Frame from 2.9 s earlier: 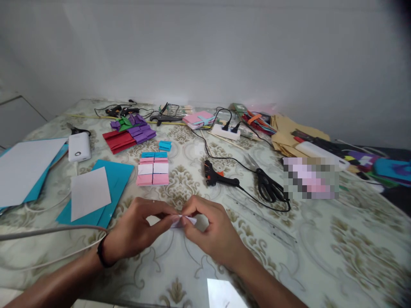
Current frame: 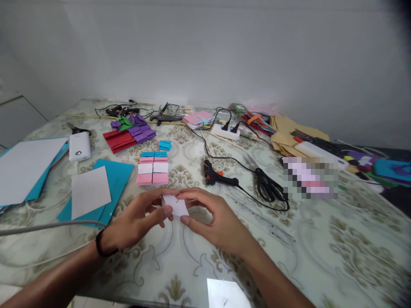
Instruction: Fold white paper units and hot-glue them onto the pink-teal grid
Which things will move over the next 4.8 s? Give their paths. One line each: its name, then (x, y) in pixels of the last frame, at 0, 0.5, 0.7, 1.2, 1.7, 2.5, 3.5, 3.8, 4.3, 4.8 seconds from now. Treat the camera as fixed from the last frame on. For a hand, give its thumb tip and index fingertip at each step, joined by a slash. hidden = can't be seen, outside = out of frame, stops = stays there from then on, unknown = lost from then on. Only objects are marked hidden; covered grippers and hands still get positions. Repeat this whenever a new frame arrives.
left hand: (175, 206)/(182, 196) (173, 200)/(182, 195) (172, 198)/(182, 194) (170, 210)/(180, 190) (176, 213)/(181, 190) (180, 225)/(187, 196) (176, 207)/(184, 206) (175, 209)/(169, 209) (174, 205)/(168, 211) (173, 205)/(165, 211)
right hand: (180, 217)/(175, 200) (177, 221)/(174, 198) (178, 217)/(175, 201) (179, 211)/(177, 198) (181, 212)/(178, 195) (187, 201)/(188, 210) (179, 207)/(181, 203) (180, 207)/(182, 206) (180, 205)/(194, 214) (180, 204)/(194, 201)

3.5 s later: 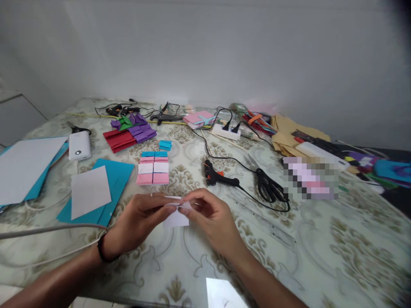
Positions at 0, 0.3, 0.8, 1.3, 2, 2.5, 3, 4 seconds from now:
small folded white paper: (178, 212) (178, 211) (179, 210) (180, 211) (179, 208) (176, 212) (175, 211) (172, 220)
left hand: (176, 207)/(184, 206) (176, 209)/(170, 209) (175, 205)/(169, 211) (174, 205)/(166, 211) (175, 202)/(169, 196) (174, 210)/(175, 214) (176, 208)/(181, 210) (174, 210)/(173, 221)
right hand: (179, 207)/(182, 203) (181, 207)/(182, 206) (180, 205)/(195, 214) (181, 204)/(195, 201) (178, 203)/(180, 206) (178, 207)/(181, 206) (180, 208)/(179, 209) (177, 209)/(178, 215)

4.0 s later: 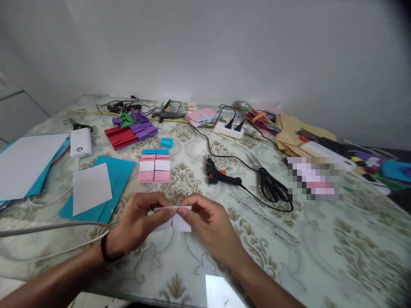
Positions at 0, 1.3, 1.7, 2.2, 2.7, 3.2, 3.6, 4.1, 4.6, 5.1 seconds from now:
small folded white paper: (173, 218) (178, 205) (179, 210) (179, 210) (180, 219) (178, 212) (182, 210) (180, 211) (177, 214) (180, 204)
left hand: (175, 208)/(174, 219) (179, 207)/(173, 217) (178, 209)/(175, 218) (181, 212)/(177, 222) (178, 219)/(181, 226) (181, 213)/(173, 226) (179, 205)/(173, 220) (179, 205)/(176, 216) (180, 207)/(178, 215) (171, 203)/(175, 204)
right hand: (178, 207)/(179, 214) (184, 205)/(185, 199) (184, 208)/(183, 207) (185, 210)/(189, 203) (181, 217)/(184, 222) (188, 205)/(187, 218) (187, 198)/(191, 213) (181, 200)/(191, 215) (182, 203)/(182, 204) (193, 203)/(185, 203)

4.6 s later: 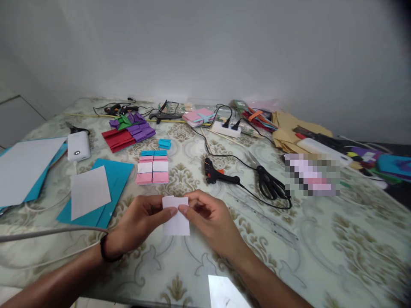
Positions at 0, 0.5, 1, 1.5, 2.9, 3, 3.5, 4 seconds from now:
small folded white paper: (176, 216) (178, 205) (176, 204) (177, 208) (177, 210) (177, 210) (177, 209) (174, 207)
left hand: (178, 208)/(177, 216) (169, 205)/(173, 205) (172, 211)/(173, 211) (172, 209)/(162, 217) (172, 201)/(174, 198) (172, 201)/(173, 195) (175, 209)/(172, 197) (168, 200)/(167, 200)
right hand: (180, 205)/(180, 206) (191, 204)/(183, 205) (182, 210)/(181, 207) (181, 206)/(195, 216) (182, 200)/(192, 222) (182, 199)/(191, 223) (174, 206)/(181, 219) (177, 207)/(178, 212)

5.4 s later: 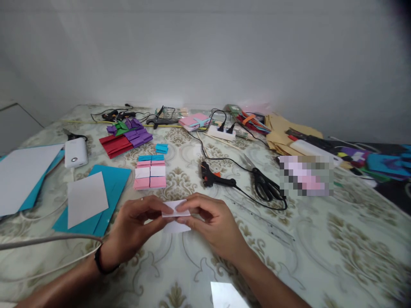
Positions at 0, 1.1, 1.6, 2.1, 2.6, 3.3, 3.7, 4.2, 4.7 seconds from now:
left hand: (172, 216)/(172, 216) (172, 211)/(171, 209) (174, 214)/(167, 227) (171, 209)/(164, 230) (170, 211)/(161, 227) (175, 216)/(173, 212) (170, 210)/(174, 207) (165, 211)/(172, 215) (172, 212)/(165, 208)
right hand: (175, 216)/(175, 213) (176, 206)/(183, 217) (175, 211)/(178, 220) (178, 205)/(186, 222) (176, 211)/(175, 204) (179, 207)/(190, 220) (180, 210)/(175, 209) (184, 213)/(180, 218) (177, 211)/(175, 209)

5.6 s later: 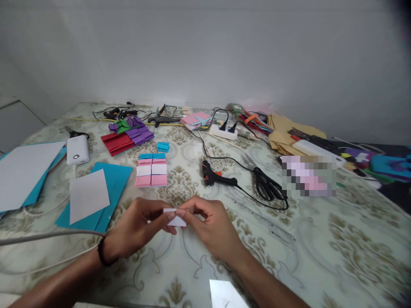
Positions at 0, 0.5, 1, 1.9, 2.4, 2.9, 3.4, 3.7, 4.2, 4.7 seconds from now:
small folded white paper: (175, 217) (175, 217) (176, 212) (177, 203) (175, 207) (176, 219) (175, 210) (177, 208) (174, 209) (172, 219)
left hand: (178, 213)/(181, 226) (175, 209)/(179, 225) (174, 209)/(171, 204) (174, 210)/(173, 208) (177, 212)/(177, 225) (181, 223)/(173, 240) (177, 206)/(170, 224) (179, 203)/(171, 216) (174, 204)/(165, 215) (174, 213)/(171, 228)
right hand: (175, 210)/(176, 219) (177, 207)/(175, 215) (177, 210)/(174, 206) (177, 209)/(179, 195) (180, 208)/(186, 219) (178, 212)/(184, 226) (176, 206)/(190, 219) (174, 206)/(183, 215) (173, 204)/(187, 218) (172, 210)/(183, 227)

